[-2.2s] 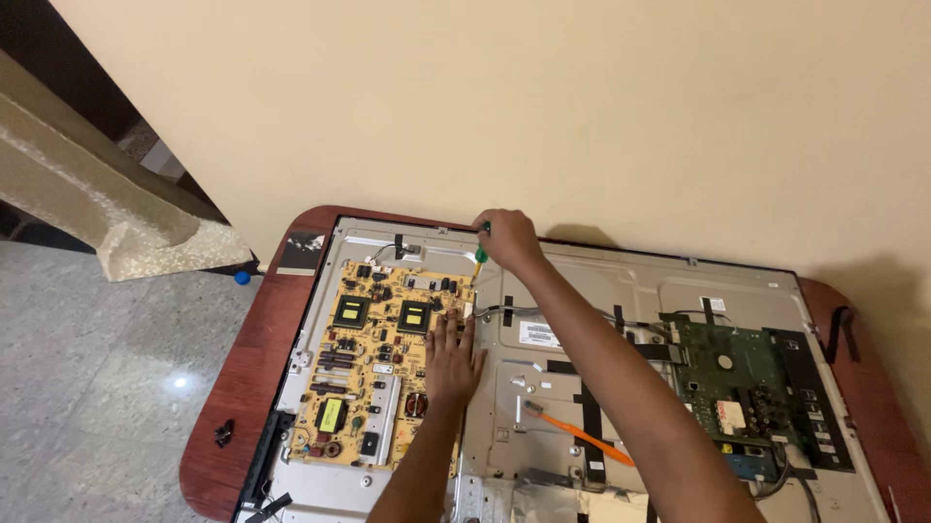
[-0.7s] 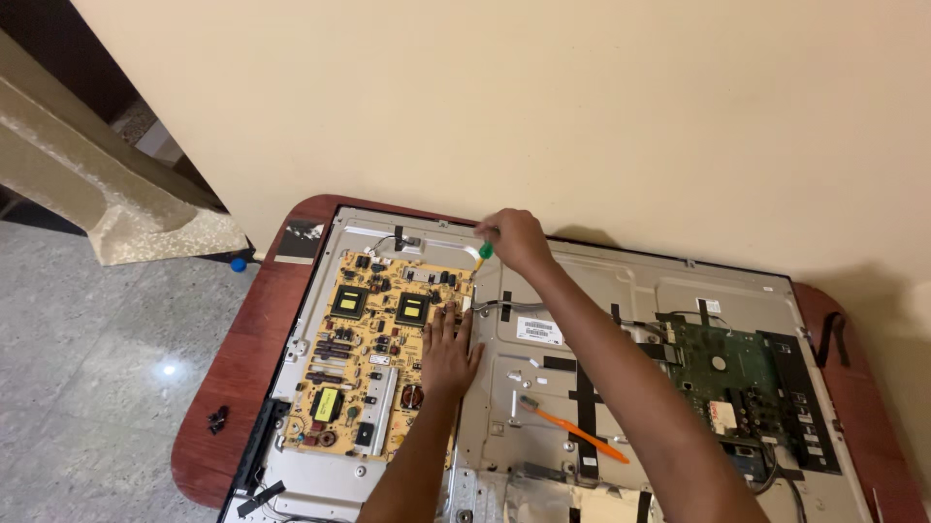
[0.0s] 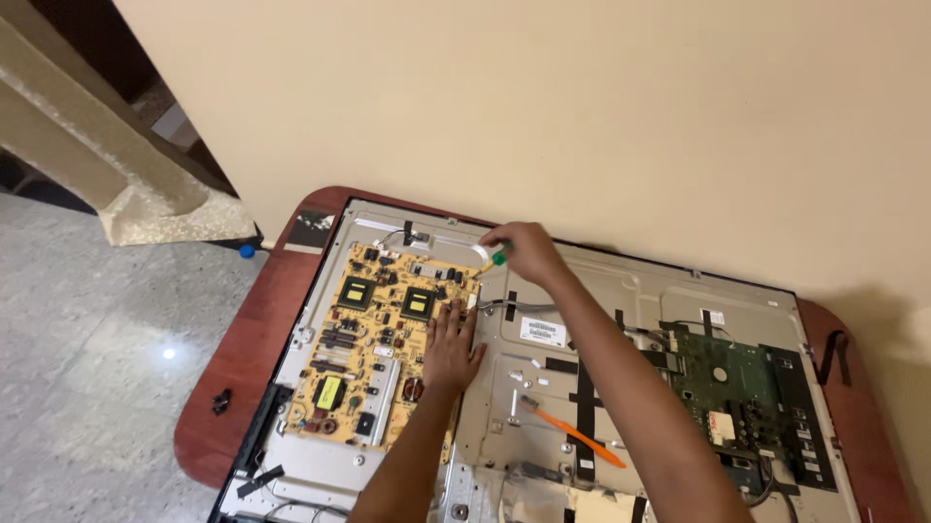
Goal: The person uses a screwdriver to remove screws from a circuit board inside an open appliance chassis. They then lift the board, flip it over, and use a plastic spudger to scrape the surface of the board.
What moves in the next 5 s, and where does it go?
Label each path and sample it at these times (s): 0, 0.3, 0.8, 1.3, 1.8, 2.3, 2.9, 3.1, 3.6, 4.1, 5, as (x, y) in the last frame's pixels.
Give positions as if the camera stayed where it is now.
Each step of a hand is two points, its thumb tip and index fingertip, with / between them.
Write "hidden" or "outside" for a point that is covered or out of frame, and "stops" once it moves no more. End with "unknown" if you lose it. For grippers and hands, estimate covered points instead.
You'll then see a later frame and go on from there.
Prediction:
green and yellow screwdriver: (498, 259) (533, 281) (618, 395) (685, 439) (660, 409) (601, 399) (439, 246) (390, 216) (363, 221) (357, 224) (352, 228)
left hand: (485, 343)/(470, 308) (455, 318)/(431, 290) (470, 286)/(468, 272) (478, 273)/(483, 278) (289, 318)/(290, 316) (240, 401)/(244, 407) (383, 353)/(373, 328) stops
right hand: (504, 253)/(482, 244) (556, 279)/(549, 265) (662, 424)/(660, 409) (728, 463)/(720, 442) (702, 436)/(703, 416) (648, 432)/(647, 415) (452, 233)/(468, 208) (389, 204)/(394, 183) (359, 212)/(361, 191) (351, 214)/(350, 192) (345, 218)/(343, 194)

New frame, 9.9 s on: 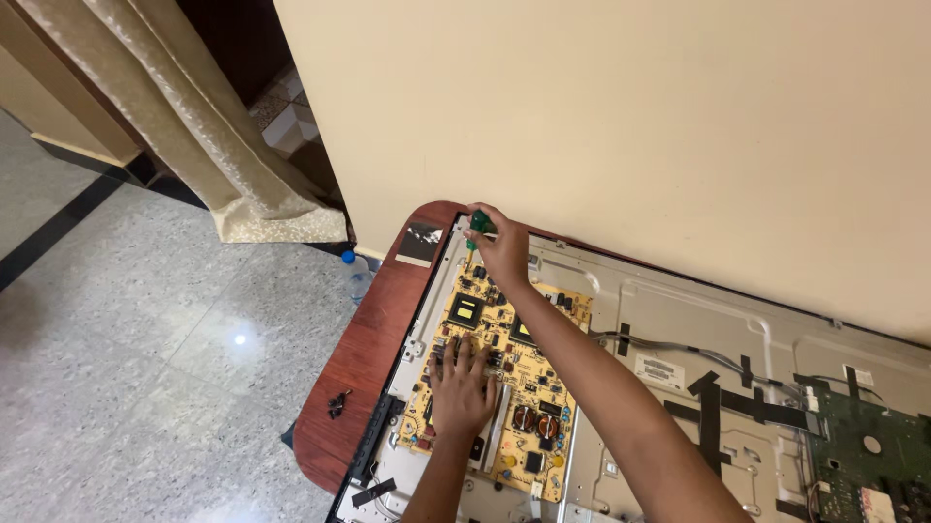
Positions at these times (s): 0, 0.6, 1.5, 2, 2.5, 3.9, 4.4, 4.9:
left hand: (491, 376)/(482, 345) (492, 374)/(483, 344) (463, 268)/(460, 266) (459, 269)/(463, 263) (461, 268)/(462, 262) (462, 362)/(440, 343) (474, 249)/(466, 233) (479, 249)/(469, 230)
right hand: (464, 232)/(469, 207) (465, 235)/(470, 211) (456, 226)/(457, 198) (456, 224)/(458, 195) (459, 223)/(461, 201) (480, 233)/(474, 241) (460, 233)/(464, 228) (471, 239)/(472, 240)

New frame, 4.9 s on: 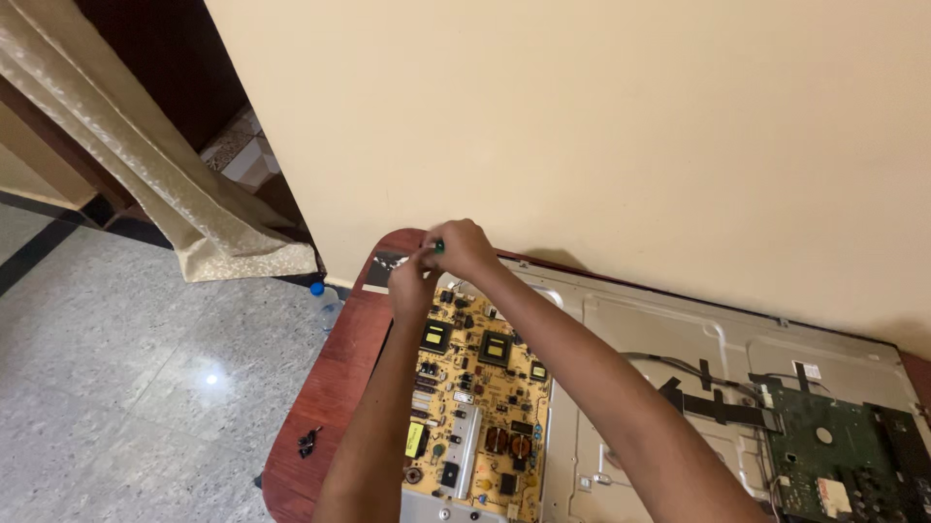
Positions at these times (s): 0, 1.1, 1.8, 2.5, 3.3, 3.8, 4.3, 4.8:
green and yellow screwdriver: (435, 254) (429, 265) (444, 274) (559, 363) (619, 441) (632, 460) (619, 467) (622, 489)
left hand: (443, 266)/(432, 249) (445, 273)/(433, 257) (411, 298)/(416, 276) (431, 302)/(421, 293) (318, 412)/(321, 414) (311, 417)/(304, 425) (349, 434)/(351, 434) (388, 474)/(400, 462)
right hand: (433, 257)/(434, 258) (427, 272)/(426, 261) (459, 273)/(446, 273) (587, 383)/(574, 372) (654, 487)/(651, 469) (666, 507)/(663, 489) (657, 513)/(656, 494) outside/(670, 510)

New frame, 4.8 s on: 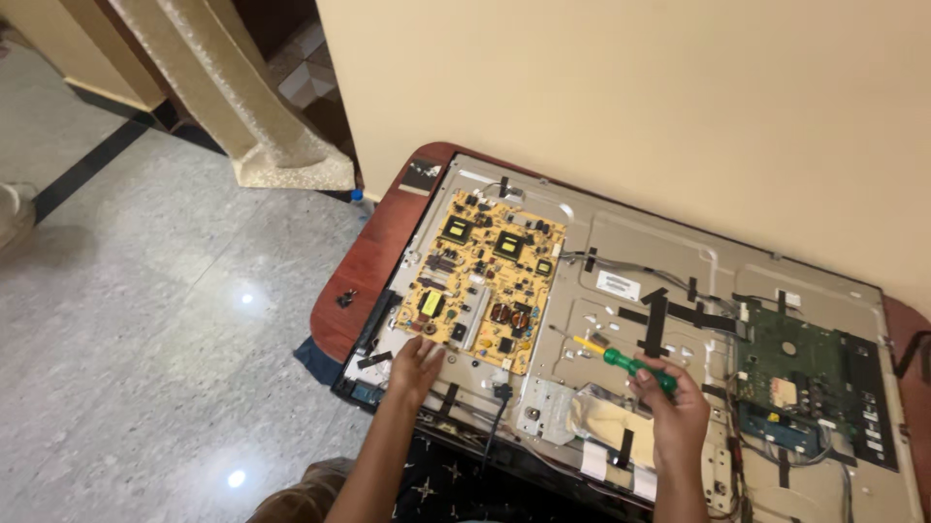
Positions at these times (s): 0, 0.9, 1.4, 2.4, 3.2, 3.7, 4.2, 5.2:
green and yellow screwdriver: (610, 354) (601, 356) (600, 359) (600, 359) (600, 359) (598, 356) (589, 287) (579, 286)
left hand: (415, 340)/(425, 337) (410, 344)/(416, 337) (429, 352)/(447, 348) (437, 349)/(446, 350) (429, 348)/(445, 346) (434, 349)/(434, 342) (528, 379)/(527, 348) (521, 382)/(528, 350)
right hand: (644, 374)/(646, 364) (603, 389)/(607, 376) (548, 377)/(545, 361) (534, 332)/(533, 335) (539, 346)/(535, 334) (598, 378)/(610, 360) (602, 296)/(597, 284) (593, 293)/(584, 281)

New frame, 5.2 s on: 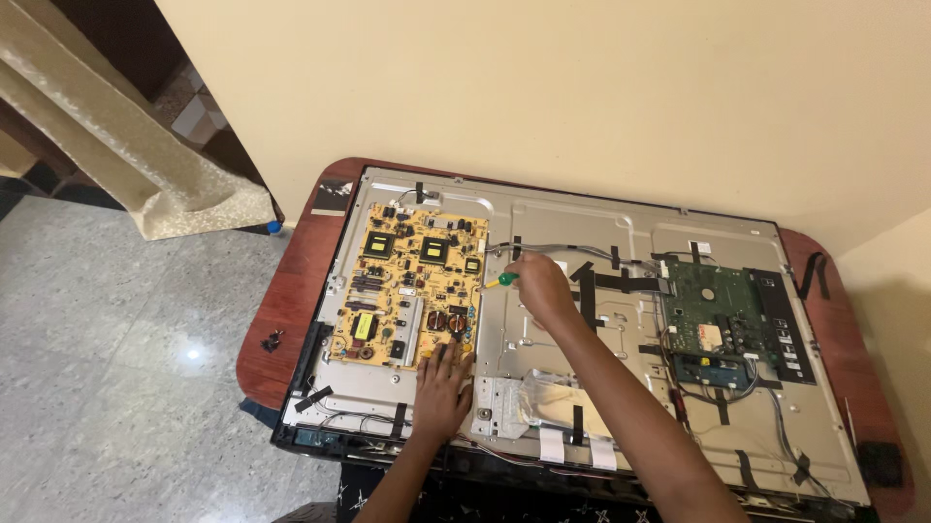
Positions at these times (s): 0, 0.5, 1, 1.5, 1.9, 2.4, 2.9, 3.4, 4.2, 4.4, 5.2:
green and yellow screwdriver: (505, 279) (503, 277) (495, 272) (492, 244) (489, 247) (488, 252) (484, 256) (490, 255) (474, 260) (474, 249) (485, 256)
left hand: (469, 386)/(471, 353) (469, 385)/(471, 352) (476, 285)/(470, 255) (482, 278)/(481, 272) (481, 282)/(481, 277) (480, 281)/(479, 275) (479, 273)/(482, 258) (485, 277)/(486, 262) (483, 264)/(481, 263) (483, 261)/(474, 251) (498, 263)/(488, 253)
right hand: (519, 283)/(508, 274) (519, 281)/(509, 273) (504, 278)/(498, 261) (494, 231)/(494, 200) (490, 233)/(488, 202) (487, 247)/(490, 220) (483, 250)/(485, 227) (489, 254)/(490, 234) (476, 251)/(459, 243) (472, 247)/(478, 231) (488, 247)/(493, 234)

